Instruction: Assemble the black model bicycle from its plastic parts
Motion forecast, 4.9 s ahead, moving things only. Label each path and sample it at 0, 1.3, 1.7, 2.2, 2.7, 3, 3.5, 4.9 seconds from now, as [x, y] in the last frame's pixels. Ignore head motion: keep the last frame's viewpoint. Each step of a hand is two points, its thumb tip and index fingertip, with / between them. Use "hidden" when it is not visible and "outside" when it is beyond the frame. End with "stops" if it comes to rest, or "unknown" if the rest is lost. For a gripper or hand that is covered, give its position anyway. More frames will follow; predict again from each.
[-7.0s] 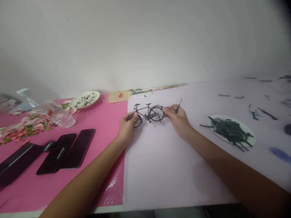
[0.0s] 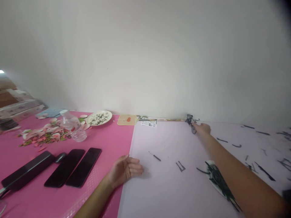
black model bicycle: [191, 124] [157, 137] [153, 137] [147, 136] stops
left hand: [129, 155]/[138, 162] [168, 155]/[162, 137] [161, 148]/[161, 141] [149, 143]/[148, 141] [150, 146]/[148, 144] [150, 148]/[149, 145] stops
right hand: [194, 122]/[197, 124] [163, 141]/[164, 140] [156, 148]/[156, 142] [150, 154]/[152, 142] [153, 154]/[150, 154] stops

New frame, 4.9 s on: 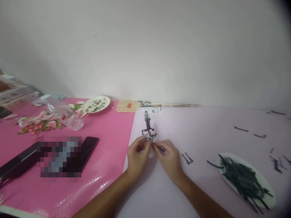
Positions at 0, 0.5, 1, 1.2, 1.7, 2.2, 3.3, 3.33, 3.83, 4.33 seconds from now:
black model bicycle: [148, 127] [151, 130] [156, 131] [156, 133] [179, 128] [252, 137] [251, 141] [251, 141] [253, 143] [253, 143]
plain white plate: [246, 180] [246, 180] [246, 180] [246, 180] [246, 180] [246, 180] [246, 180] [246, 180] [246, 180] [240, 183]
pile of black plastic parts: [243, 180] [243, 180] [243, 180] [243, 180] [243, 180] [243, 180] [243, 180] [243, 180] [243, 180] [234, 180]
left hand: [151, 141]/[149, 137] [157, 146]/[156, 139] [161, 154]/[159, 136] [161, 154]/[161, 137] [157, 155]/[163, 144] [157, 152]/[161, 144] [153, 148]/[158, 145] [153, 148]/[158, 145] [154, 153]/[161, 153] [151, 151]/[158, 150]
right hand: [155, 145]/[154, 146] [154, 150]/[156, 132] [160, 146]/[159, 133] [163, 143]/[160, 133] [188, 130]/[183, 126] [260, 138]/[260, 134] [256, 150]/[267, 146] [257, 150]/[269, 146] [269, 179]/[269, 177] [253, 178]/[254, 178]

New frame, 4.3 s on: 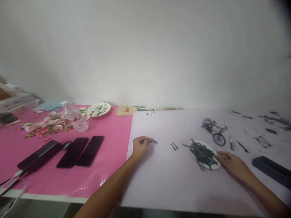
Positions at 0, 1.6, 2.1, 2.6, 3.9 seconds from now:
plain white plate: [205, 154] hidden hidden hidden [226, 168]
pile of black plastic parts: [202, 154] [165, 150] stops
left hand: [147, 141]/[153, 140] [140, 134]/[142, 147] [141, 136]/[144, 147] [142, 137]/[142, 148] [102, 146]/[100, 148]

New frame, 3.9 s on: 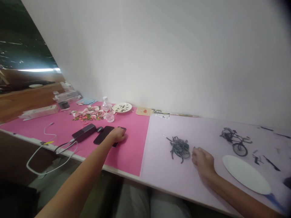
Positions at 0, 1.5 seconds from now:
left hand: [125, 135]/[123, 137] [154, 138]/[155, 137]

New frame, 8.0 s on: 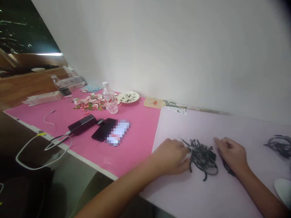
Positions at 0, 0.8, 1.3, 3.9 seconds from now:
pile of black plastic parts: [203, 157] [201, 153] [200, 150] [196, 143]
left hand: [190, 162]/[189, 155] [205, 168]/[207, 148] [203, 154]/[202, 135] [205, 164]/[198, 137]
right hand: [214, 138]/[227, 149] [216, 140]/[228, 151] [205, 144]/[204, 135] unknown

